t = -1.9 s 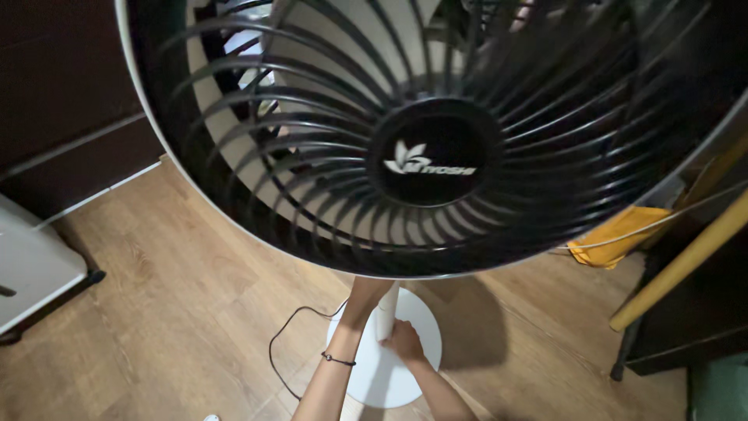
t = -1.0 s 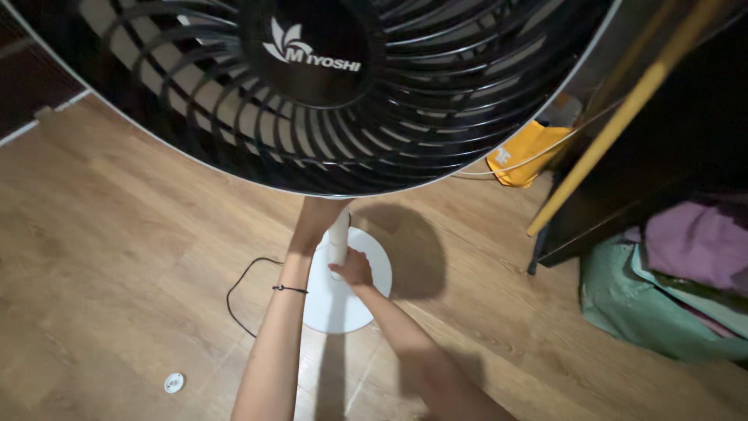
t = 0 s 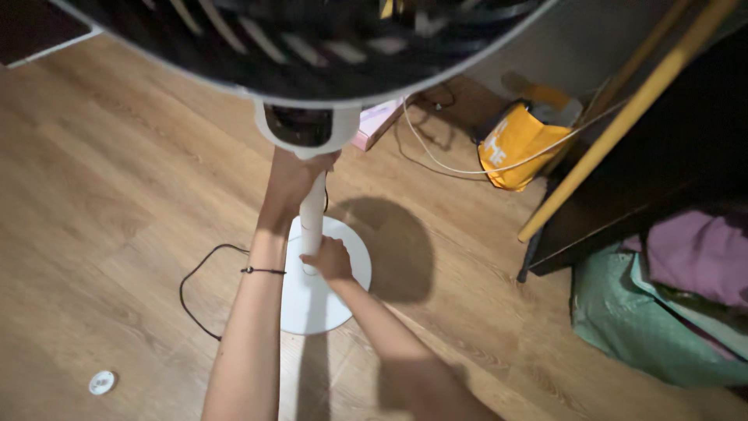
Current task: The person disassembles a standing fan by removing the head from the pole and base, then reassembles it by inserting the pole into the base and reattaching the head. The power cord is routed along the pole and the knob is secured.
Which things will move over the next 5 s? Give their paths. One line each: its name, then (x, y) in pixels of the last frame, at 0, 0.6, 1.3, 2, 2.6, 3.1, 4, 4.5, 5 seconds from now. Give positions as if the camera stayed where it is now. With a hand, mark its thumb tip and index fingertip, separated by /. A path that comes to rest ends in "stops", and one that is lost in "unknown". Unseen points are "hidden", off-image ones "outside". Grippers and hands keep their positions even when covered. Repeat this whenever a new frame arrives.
white standing fan with black grille: (310, 146) (303, 154) (311, 159) (314, 159) (316, 158) (327, 164) (312, 166) stops
left hand: (335, 154)/(331, 140) (331, 148)/(329, 151) (336, 157)/(330, 169) (336, 162)/(329, 160) (348, 168)/(337, 173) (343, 182)/(340, 176) (327, 193)/(322, 188) (316, 206)/(322, 197) (291, 181)/(326, 178)
right hand: (301, 258)/(313, 244) (304, 273)/(306, 252) (298, 273)/(310, 259) (301, 277)/(310, 262) (300, 277)/(311, 263) (303, 282)/(307, 264) (302, 282)/(302, 266) (298, 277)/(310, 257) (297, 274)/(309, 255)

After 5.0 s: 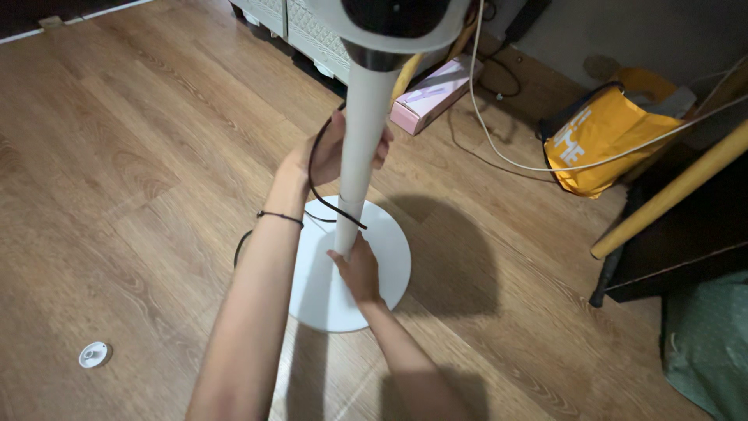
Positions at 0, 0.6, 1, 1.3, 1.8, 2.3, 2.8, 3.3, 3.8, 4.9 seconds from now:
white standing fan with black grille: (363, 123) (363, 126) (359, 119) (364, 125) (364, 123) (357, 120) (352, 117) (345, 119) (351, 120) (357, 125)
black power cord with plug: (333, 208) (334, 207) (310, 202) (336, 212) (312, 260) stops
left hand: (338, 115)/(382, 123) (335, 204)/(337, 198) (308, 188)/(327, 198) (356, 219)/(319, 157) (380, 185)/(370, 181) (382, 180)/(365, 160) (371, 178)/(364, 165) (374, 186)/(361, 180) (363, 206)/(355, 206) (361, 226)/(358, 215)
right hand: (329, 254)/(346, 234) (328, 253)/(346, 229) (328, 252)/(348, 231) (328, 254)/(347, 231) (335, 261)/(342, 242) (336, 257)/(339, 244) (330, 265)/(338, 248) (333, 262)/(340, 251) (333, 257)/(339, 251) (325, 259)/(333, 248)

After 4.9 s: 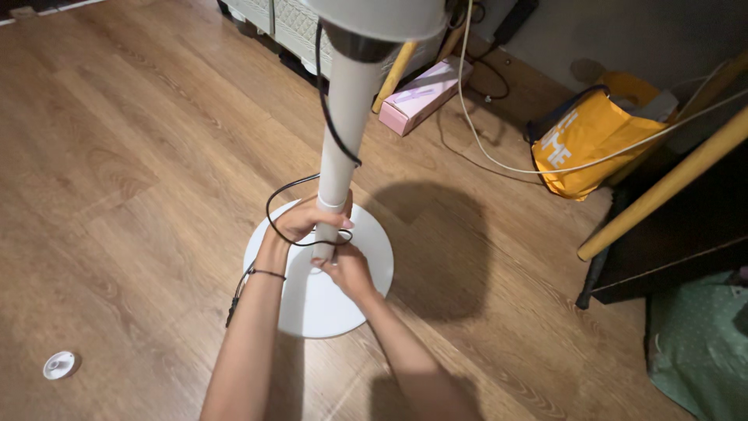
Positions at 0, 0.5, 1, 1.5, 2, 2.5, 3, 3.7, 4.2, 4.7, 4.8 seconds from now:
white standing fan with black grille: (346, 123) (337, 125) (329, 124) (331, 131) stops
black power cord with plug: (277, 230) (277, 230) (277, 230) (293, 229) (261, 318) (234, 326) (213, 291) (320, 212) (196, 237) (149, 277) (180, 327)
left hand: (350, 225)/(347, 215) (350, 222)/(342, 223) (341, 232)/(338, 223) (296, 232)/(306, 204) (285, 288)/(320, 273) (282, 322)/(300, 307) (193, 302)/(204, 294) (328, 194)/(318, 195) (214, 166)/(218, 175) (183, 154)/(184, 150) (200, 177)/(178, 150)
right hand: (315, 260)/(323, 248) (317, 257)/(327, 247) (314, 260)/(332, 231) (348, 260)/(349, 231) (286, 319)/(259, 316) (357, 277)/(335, 287) (250, 292)/(222, 300) (260, 225)/(259, 227) (277, 283)/(263, 272) (380, 295)/(360, 297) (359, 323)/(344, 329)

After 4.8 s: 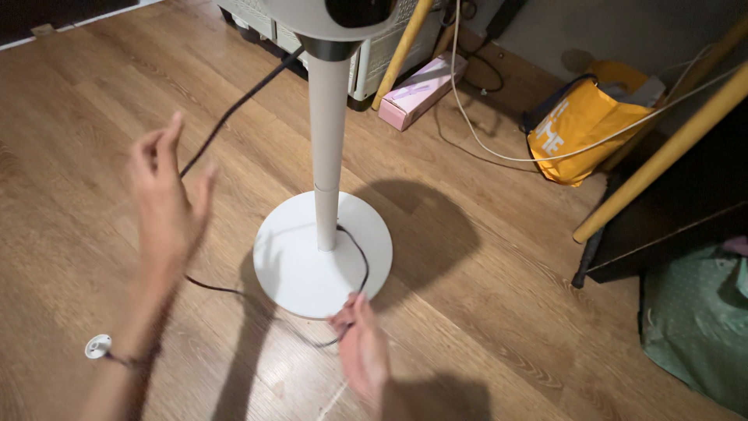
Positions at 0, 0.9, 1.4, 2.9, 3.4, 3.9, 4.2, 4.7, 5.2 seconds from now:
white standing fan with black grille: (327, 124) (327, 124) (328, 109) (330, 114) (324, 119) (329, 111) (329, 111) (312, 125) (320, 114)
black power cord with plug: (205, 284) (217, 255) (130, 356) stops
small round control knob: (98, 346) (98, 346) (98, 346) (98, 346) (98, 346) (98, 346) (98, 346) (85, 350) (71, 353)
left hand: (214, 163)/(194, 140) (241, 269)/(238, 261) (353, 183)/(320, 162) (303, 170)/(292, 140) outside outside outside (119, 233)/(114, 227) (110, 342)/(95, 330)
right hand: (363, 302)/(349, 307) (352, 207)/(386, 179) (304, 63)/(341, 34) (302, 54)/(322, 31) (300, 77)/(331, 36) (298, 67)/(345, 27) (294, 69)/(347, 36) (291, 91)/(341, 61) (274, 252)/(294, 229)

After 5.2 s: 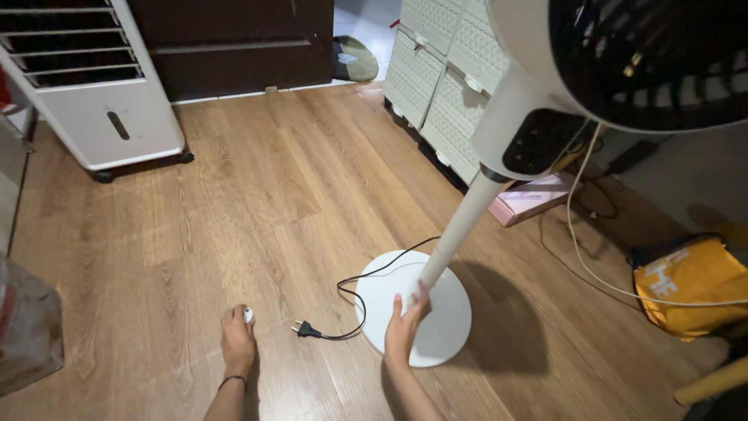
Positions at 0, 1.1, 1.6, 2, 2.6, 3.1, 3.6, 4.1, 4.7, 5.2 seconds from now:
white standing fan with black grille: (473, 208) (512, 215) (524, 212) (523, 211) (521, 214) stops
small round control knob: (247, 315) (589, 172) (588, 169) (589, 165) (583, 171) (579, 176) (577, 165) (573, 165) (556, 164) (557, 162)
left hand: (256, 318)/(251, 305) (536, 207)/(512, 101) (562, 184)/(522, 85) (556, 184)/(525, 85) (557, 181)/(519, 86) (558, 181)/(517, 87) (565, 184)/(518, 88) (559, 184)/(510, 90) (550, 163)/(513, 89) (555, 162)/(513, 91)
right hand: (398, 296)/(417, 283) (543, 165)/(592, 158) (548, 175)/(578, 147) (550, 173)/(567, 154) (552, 179)/(589, 152) (551, 179)/(584, 157) (551, 176)/(584, 147) (586, 192)/(582, 152) (572, 167)/(598, 131) (579, 167)/(596, 134)

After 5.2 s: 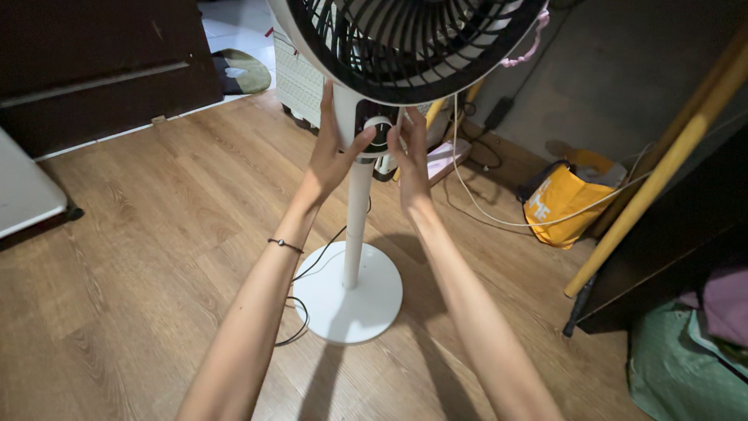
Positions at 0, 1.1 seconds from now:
left hand: (372, 131)/(328, 79) (314, 140)/(307, 116)
right hand: (391, 132)/(406, 103) (436, 115)/(407, 111)

